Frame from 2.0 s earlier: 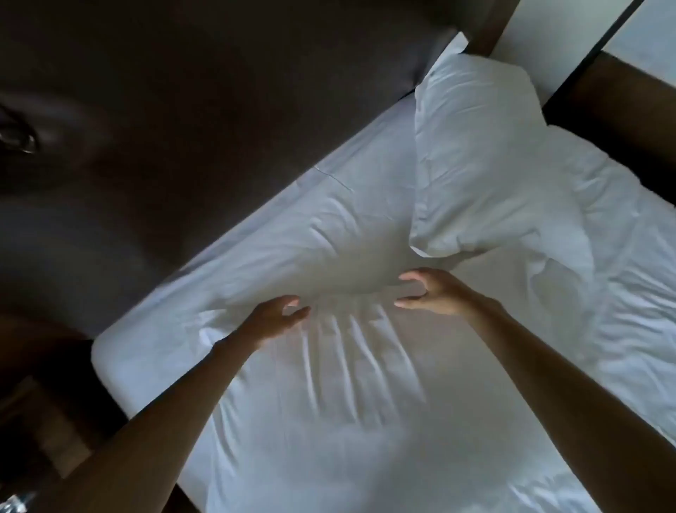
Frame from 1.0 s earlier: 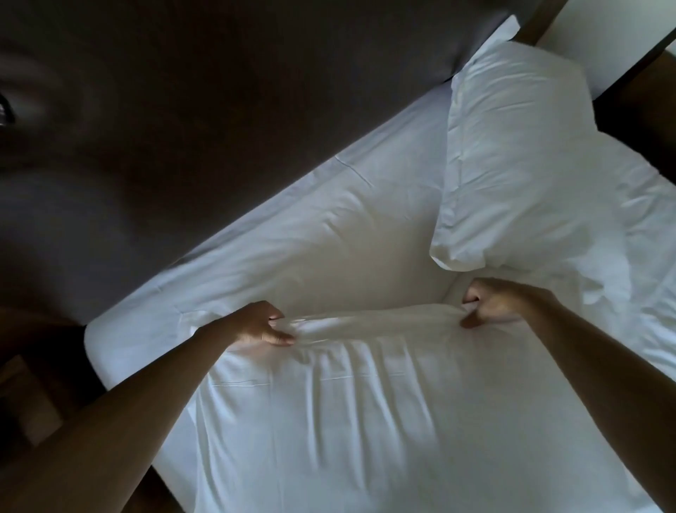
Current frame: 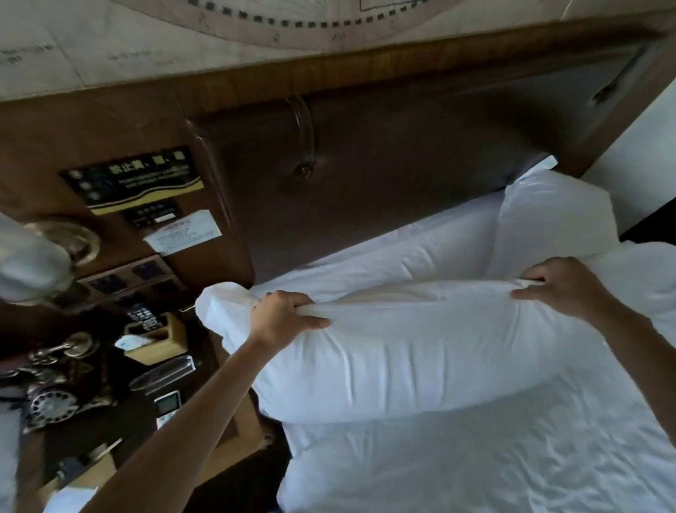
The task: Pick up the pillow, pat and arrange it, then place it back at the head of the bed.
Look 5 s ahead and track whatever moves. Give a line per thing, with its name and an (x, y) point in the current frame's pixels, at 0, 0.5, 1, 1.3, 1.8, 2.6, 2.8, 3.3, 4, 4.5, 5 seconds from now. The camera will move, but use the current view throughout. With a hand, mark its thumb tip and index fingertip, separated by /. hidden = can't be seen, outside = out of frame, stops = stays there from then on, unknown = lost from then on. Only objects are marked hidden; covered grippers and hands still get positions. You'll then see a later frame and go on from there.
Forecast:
white pillow: (412, 347) (314, 252) (284, 243) (281, 248) (282, 255) (274, 257) (270, 253) (273, 251) (286, 264) (289, 270) (285, 270)
left hand: (331, 319)/(317, 318) (256, 249)/(243, 249) (232, 246)/(222, 245) (227, 252)/(217, 252) (211, 253)/(201, 238) (151, 261)/(143, 255) (145, 261)/(135, 251) (250, 275)/(252, 252) (237, 284)/(231, 257) (248, 288)/(252, 265) (282, 323)/(294, 302)
right hand: (512, 298)/(534, 300) (403, 201)/(426, 198) (354, 207)/(372, 200) (352, 208)/(362, 206) (351, 211)/(359, 211) (383, 204)/(386, 204) (389, 192)/(390, 194) (321, 240)/(313, 228) (354, 250)/(356, 230) (361, 246)/(362, 227) (325, 291)/(323, 272)

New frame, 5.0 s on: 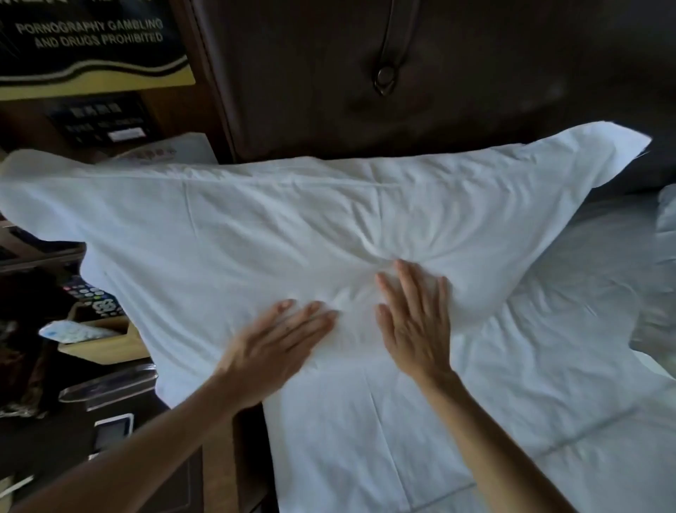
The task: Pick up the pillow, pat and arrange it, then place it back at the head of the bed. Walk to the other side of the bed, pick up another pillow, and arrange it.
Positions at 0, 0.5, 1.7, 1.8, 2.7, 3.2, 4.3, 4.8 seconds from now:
white pillow: (322, 259) (325, 259) (307, 257) stops
left hand: (304, 346)/(329, 317) (238, 378)/(268, 333) outside outside unknown
right hand: (383, 305)/(385, 273) (468, 300)/(471, 270) outside outside unknown

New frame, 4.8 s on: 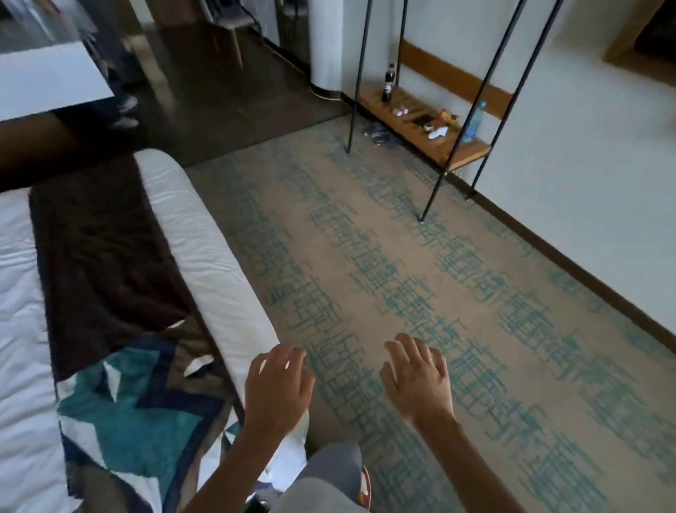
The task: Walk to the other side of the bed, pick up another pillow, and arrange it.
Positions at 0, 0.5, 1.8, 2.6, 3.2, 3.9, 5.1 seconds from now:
left hand: (302, 371)/(299, 364) (299, 251)/(298, 256) (208, 96)/(205, 100) (104, 74)/(101, 81) (13, 64)/(9, 71) outside outside
right hand: (387, 366)/(389, 349) (345, 232)/(342, 227) (227, 84)/(222, 85) (106, 59)/(100, 62) (2, 48)/outside outside outside

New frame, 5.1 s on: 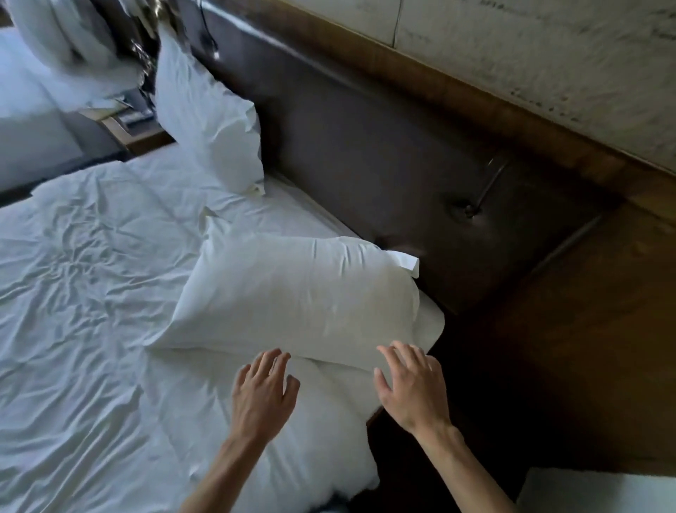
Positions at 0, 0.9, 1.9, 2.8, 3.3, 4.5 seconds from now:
white pillow: (296, 296) (305, 294) (309, 302) (391, 270) (392, 263) (383, 271)
left hand: (291, 381)/(288, 370) (276, 239)/(274, 233) (280, 235)/(272, 234) (362, 209)/(361, 203) (362, 190)/(360, 182) (347, 197)/(347, 186)
right hand: (379, 373)/(384, 353) (329, 237)/(330, 232) (342, 251)/(358, 249) (424, 259)/(440, 265) (430, 245)/(441, 254) (436, 264)/(442, 258)

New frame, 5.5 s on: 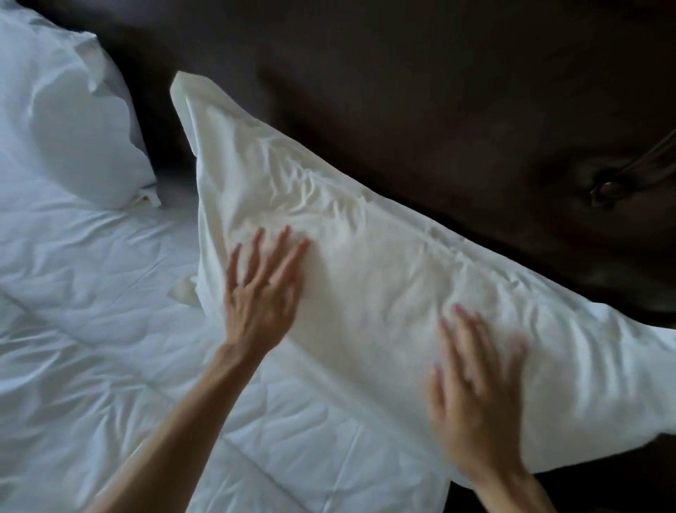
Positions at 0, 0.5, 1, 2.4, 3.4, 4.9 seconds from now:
white pillow: (391, 312) (386, 306) (388, 307) (422, 317) (378, 246) (345, 289)
left hand: (294, 274)/(299, 237) (298, 297)/(305, 267) (304, 304)/(305, 269) (345, 217)/(357, 182) (267, 116)/(274, 111) (422, 301)/(357, 162)
right hand: (440, 363)/(449, 320) (432, 376)/(434, 334) (346, 382)/(336, 344) (499, 318)/(514, 269) (496, 251)/(566, 253) outside

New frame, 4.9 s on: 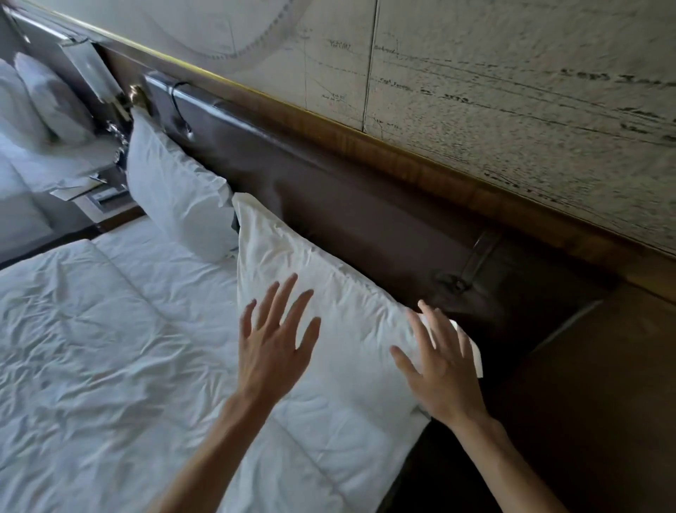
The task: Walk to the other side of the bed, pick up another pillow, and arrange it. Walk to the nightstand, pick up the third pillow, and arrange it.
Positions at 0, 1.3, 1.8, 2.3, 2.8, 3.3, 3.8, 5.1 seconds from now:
left hand: (313, 321)/(309, 293) outside unknown
right hand: (396, 349)/(411, 313) outside unknown

